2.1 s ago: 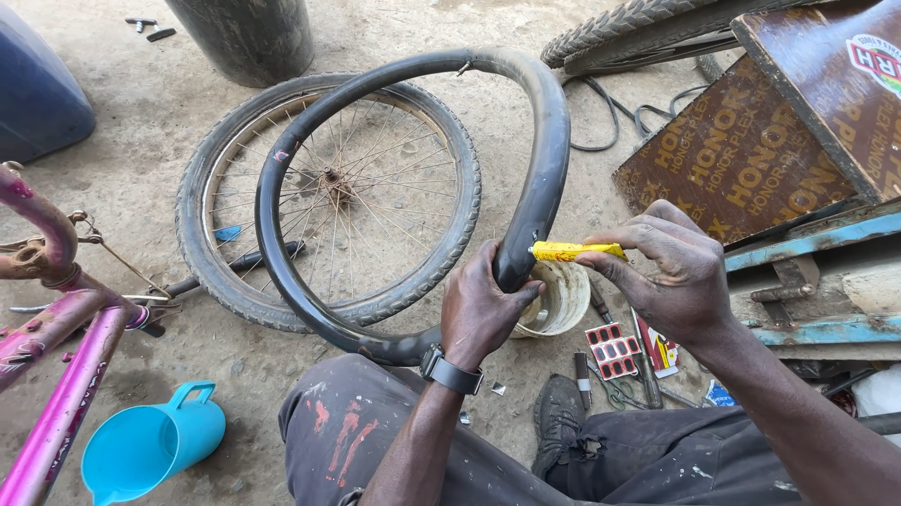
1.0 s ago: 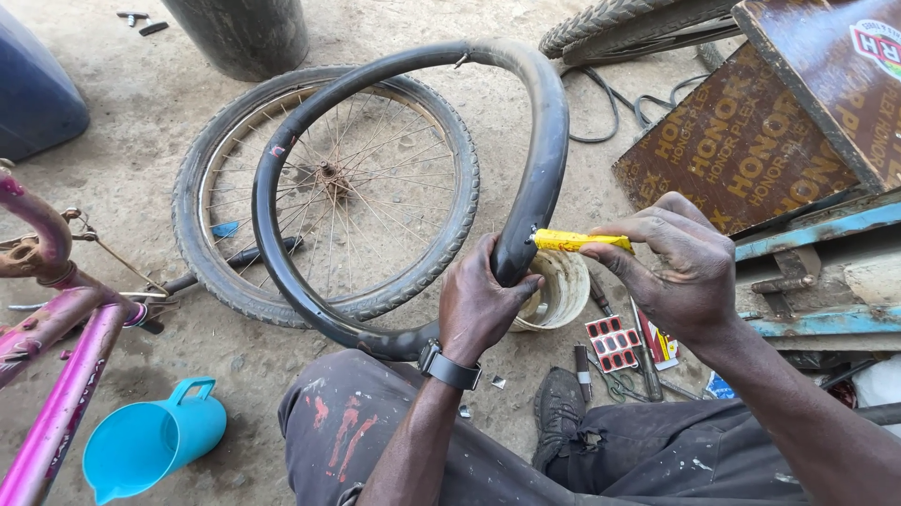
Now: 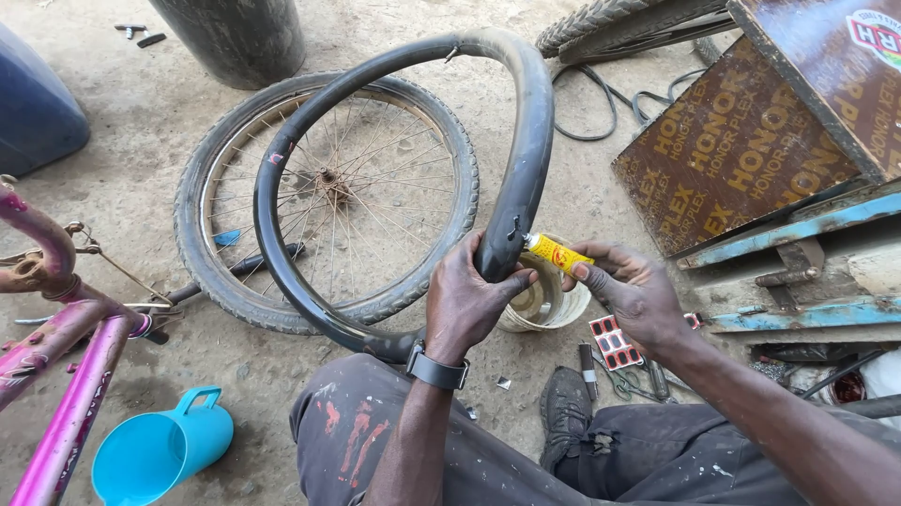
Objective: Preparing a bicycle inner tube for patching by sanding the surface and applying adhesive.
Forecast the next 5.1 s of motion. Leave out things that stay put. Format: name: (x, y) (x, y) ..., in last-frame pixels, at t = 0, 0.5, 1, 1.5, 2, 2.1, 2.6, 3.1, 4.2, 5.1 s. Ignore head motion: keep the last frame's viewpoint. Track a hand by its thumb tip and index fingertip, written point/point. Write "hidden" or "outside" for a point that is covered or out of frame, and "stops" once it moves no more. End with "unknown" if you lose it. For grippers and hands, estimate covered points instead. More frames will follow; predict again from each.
yellow glue tube: (558, 254) (554, 256) (571, 253) (598, 231) (525, 267) (518, 265) (511, 275) stops
right hand: (575, 267)/(569, 251) (568, 270)/(562, 247) (574, 270)/(577, 234) (610, 247)/(600, 223) (540, 272)/(531, 257) (529, 276)/(522, 266) (529, 272)/(527, 244) (563, 257)/(545, 232) (540, 261)/(511, 226) (542, 273)/(509, 235)

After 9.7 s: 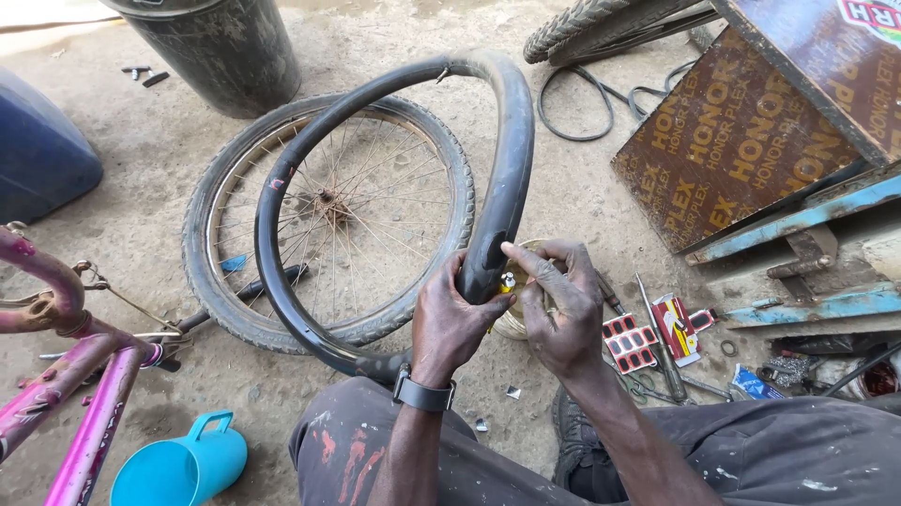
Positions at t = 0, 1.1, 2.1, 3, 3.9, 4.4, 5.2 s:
black bicycle inner tube: (512, 157) (510, 160) (514, 159) (509, 156) (497, 154) (491, 150) (508, 163)
right hand: (531, 275)/(507, 244) (521, 287)/(494, 261) (523, 282)/(495, 255) (539, 274)/(516, 247) (540, 302)/(506, 280) (537, 294)/(530, 288) (508, 292)/(505, 281)

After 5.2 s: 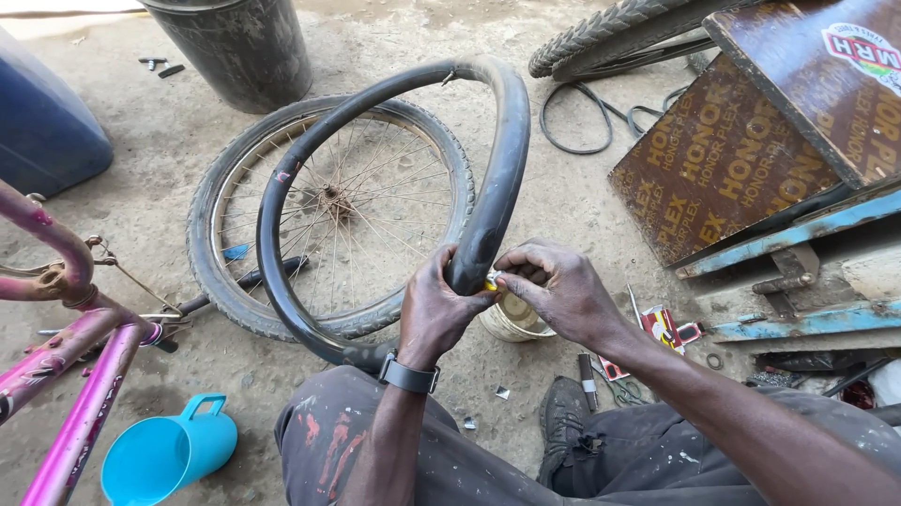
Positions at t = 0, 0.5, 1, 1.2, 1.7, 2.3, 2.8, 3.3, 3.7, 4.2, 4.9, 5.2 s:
black bicycle inner tube: (508, 160) (513, 161) (499, 154) (488, 153) (463, 144) (478, 149) stops
yellow glue tube: (491, 285) (495, 287) (487, 288) (486, 287) (526, 245) (522, 246) (524, 246) (526, 250) (530, 244) (524, 241) (527, 241) (525, 248)
left hand: (504, 298)/(475, 254) (505, 300)/(479, 256) (505, 294)/(476, 255) (500, 288)/(469, 256) (487, 278)/(456, 252) (495, 282)/(469, 258) stops
right hand: (503, 282)/(500, 272) (510, 292)/(506, 278) (520, 294)/(502, 275) (480, 317)/(479, 288) (526, 258)/(521, 234) (513, 253)/(520, 234) (517, 254)/(522, 235) (518, 254)/(523, 236) (528, 250)/(529, 236) (536, 241)/(528, 231) (537, 241)/(531, 233) (523, 252)/(525, 234)

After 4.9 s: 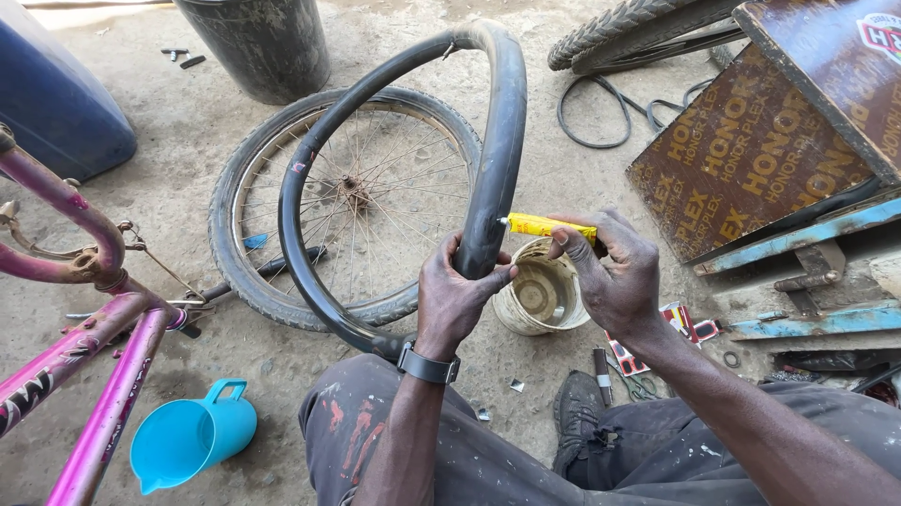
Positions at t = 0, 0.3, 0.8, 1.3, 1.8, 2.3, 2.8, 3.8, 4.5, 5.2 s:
black bicycle inner tube: (503, 135) (504, 137) (505, 137) (505, 137) (506, 136) (505, 137) (506, 134) (519, 139) (516, 150) (511, 150)
yellow glue tube: (549, 228) (547, 235) (548, 232) (546, 238) (540, 236) (537, 235) (541, 236) (563, 238) (551, 247) (501, 276)
right hand: (559, 228)/(554, 220) (545, 239)/(548, 221) (546, 246)/(548, 218) (550, 255)/(550, 226) (547, 255)/(544, 226) (552, 254)/(545, 230) (556, 253)/(553, 228) (557, 251)/(564, 225) (557, 254)/(552, 236) (515, 276)/(502, 274)

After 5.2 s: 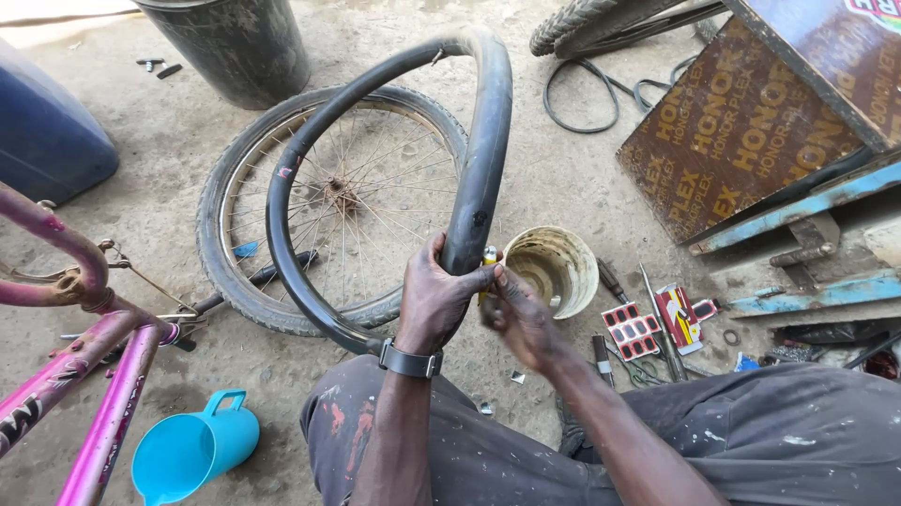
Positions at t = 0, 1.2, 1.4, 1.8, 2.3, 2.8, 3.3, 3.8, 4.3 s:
black bicycle inner tube: (487, 143) (495, 142) (494, 140) (503, 140) stops
right hand: (502, 269)/(489, 268) (521, 264)/(490, 228) (519, 261)/(490, 224) (524, 256)/(493, 221) (524, 259)/(489, 230) (518, 266)/(487, 241) (521, 262)/(492, 229) (526, 263)/(494, 226) (524, 268)/(497, 236)

